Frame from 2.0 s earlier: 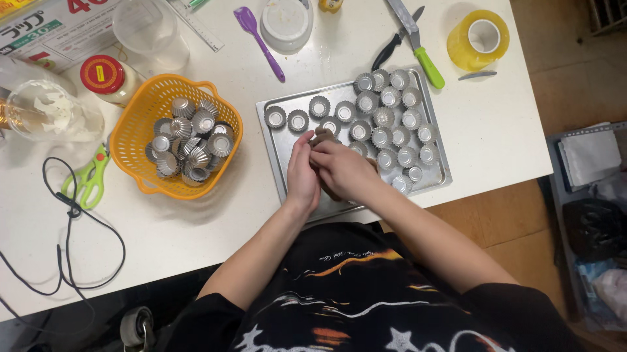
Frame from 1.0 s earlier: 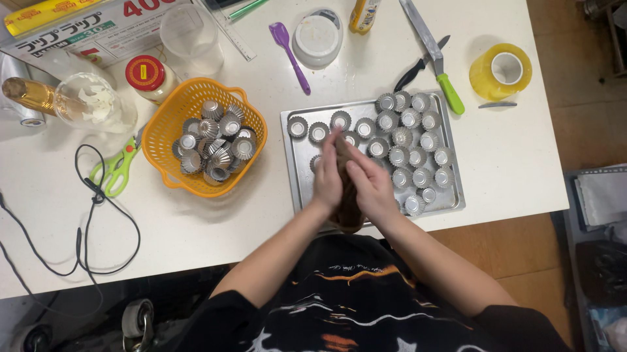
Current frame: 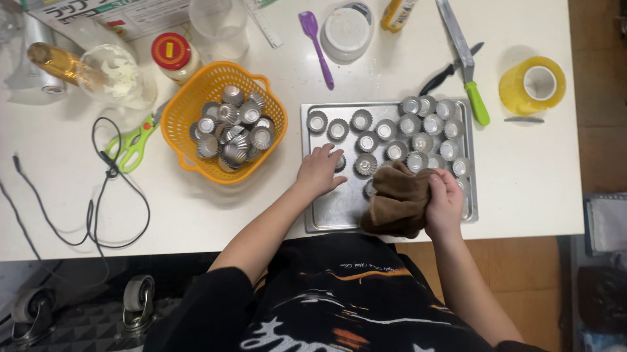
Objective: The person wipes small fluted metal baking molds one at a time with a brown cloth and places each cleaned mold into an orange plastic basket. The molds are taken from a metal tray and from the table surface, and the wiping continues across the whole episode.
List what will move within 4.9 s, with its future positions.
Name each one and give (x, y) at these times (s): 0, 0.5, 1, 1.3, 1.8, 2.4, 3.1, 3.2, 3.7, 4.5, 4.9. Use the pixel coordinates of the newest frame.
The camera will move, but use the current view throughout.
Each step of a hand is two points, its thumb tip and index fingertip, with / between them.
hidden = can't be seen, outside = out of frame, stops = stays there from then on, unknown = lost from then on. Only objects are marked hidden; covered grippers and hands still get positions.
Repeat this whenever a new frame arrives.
brown cloth: (397, 200) (390, 208) (384, 209) (383, 209) (372, 209) (350, 185) (354, 173) (360, 175) (351, 148) (364, 201) (403, 193)
small fluted metal mold: (337, 162) (332, 173) (325, 209) (322, 225) (352, 196) hidden hidden hidden (329, 156) (236, 134) (205, 109)
left hand: (343, 180)/(341, 152) (331, 181)/(343, 165) (319, 225)/(330, 211) (310, 227)/(329, 219) (340, 180)/(360, 178) (330, 154)/(343, 150) (340, 140)/(354, 127) (336, 132)/(363, 126) (307, 117)/(342, 101) (206, 103)/(216, 110) (328, 131)/(326, 107)
right hand: (434, 176)/(424, 175) (421, 188)/(413, 186) (412, 186)/(404, 185) (410, 187)/(402, 185) (388, 187)/(383, 180) (343, 193)/(341, 187) (357, 170)/(358, 142) (361, 161)/(359, 132) (351, 179)/(348, 145) (410, 186)/(399, 174) (441, 192)/(436, 176)

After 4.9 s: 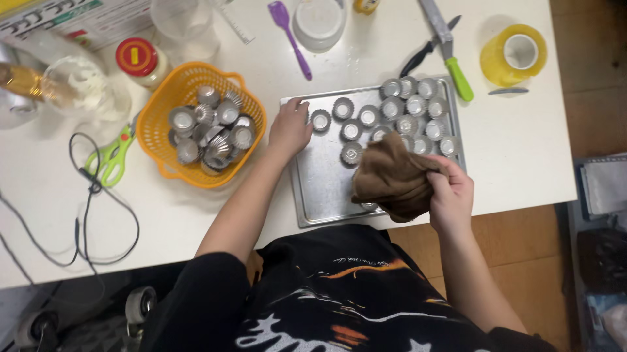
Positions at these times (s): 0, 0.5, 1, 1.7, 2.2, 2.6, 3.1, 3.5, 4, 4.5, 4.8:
brown cloth: (394, 178) (385, 192) (334, 153) (356, 180) (358, 179) (352, 176) (337, 194) (365, 182) (384, 183) (385, 189) (402, 189)
small fluted metal mold: (300, 110) (328, 145) (333, 147) (341, 151) (320, 152) (304, 153) (285, 154) (227, 141) hidden hidden hidden
left hand: (313, 123)/(308, 99) (339, 138)/(327, 131) (321, 131)/(334, 130) (323, 128)/(342, 139) (356, 140)/(355, 130) (350, 129)/(374, 123) (279, 132)/(285, 130) (263, 137)/(244, 125) (373, 193)/(373, 166) (379, 183)/(378, 191) (330, 135)/(312, 108)
right hand: (432, 173)/(425, 158) (421, 172)/(416, 161) (324, 169)/(327, 149) (381, 140)/(364, 138) (371, 144)/(368, 135) (360, 153)/(351, 136) (372, 175)/(360, 165) (405, 160)/(392, 151) (421, 159)/(408, 150) (405, 175)/(384, 159) (426, 161)/(403, 157)

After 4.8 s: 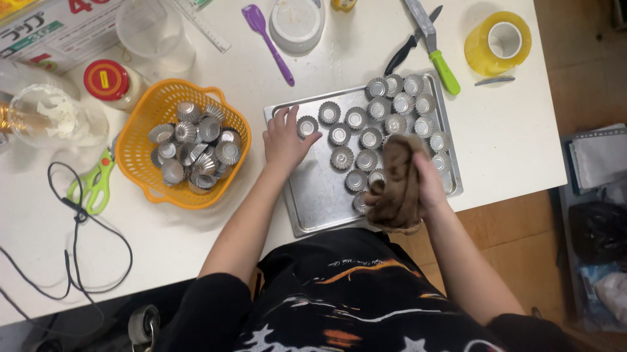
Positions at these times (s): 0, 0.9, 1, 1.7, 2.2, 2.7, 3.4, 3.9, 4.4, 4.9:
brown cloth: (396, 186) (345, 168) (339, 170) (359, 209) (356, 195) (335, 203) (396, 216) (378, 197) (380, 191) (391, 173)
small fluted metal mold: (307, 127) (336, 163) (339, 166) (361, 185) (341, 186) (227, 155) stops
small fluted metal mold: (329, 112) (329, 112) (329, 112) (329, 112) (329, 112) (329, 112) (319, 110) (301, 151) (338, 160) (385, 172)
left hand: (319, 137)/(298, 111) (334, 176)/(337, 148) (331, 172)/(335, 149) (370, 195)/(364, 150) (347, 192)/(341, 147) (239, 149)/(215, 127) (316, 120)/(317, 114) (311, 153)/(301, 139) (346, 140)/(361, 133) (345, 142)/(351, 139)
right hand: (417, 156)/(395, 153) (333, 172)/(336, 157) (330, 174)/(334, 157) (380, 171)/(373, 159) (355, 162)/(347, 152) (340, 168)/(330, 162) (413, 184)/(403, 182) (395, 159)/(383, 156) (365, 169)/(358, 162) (396, 130)/(376, 137)

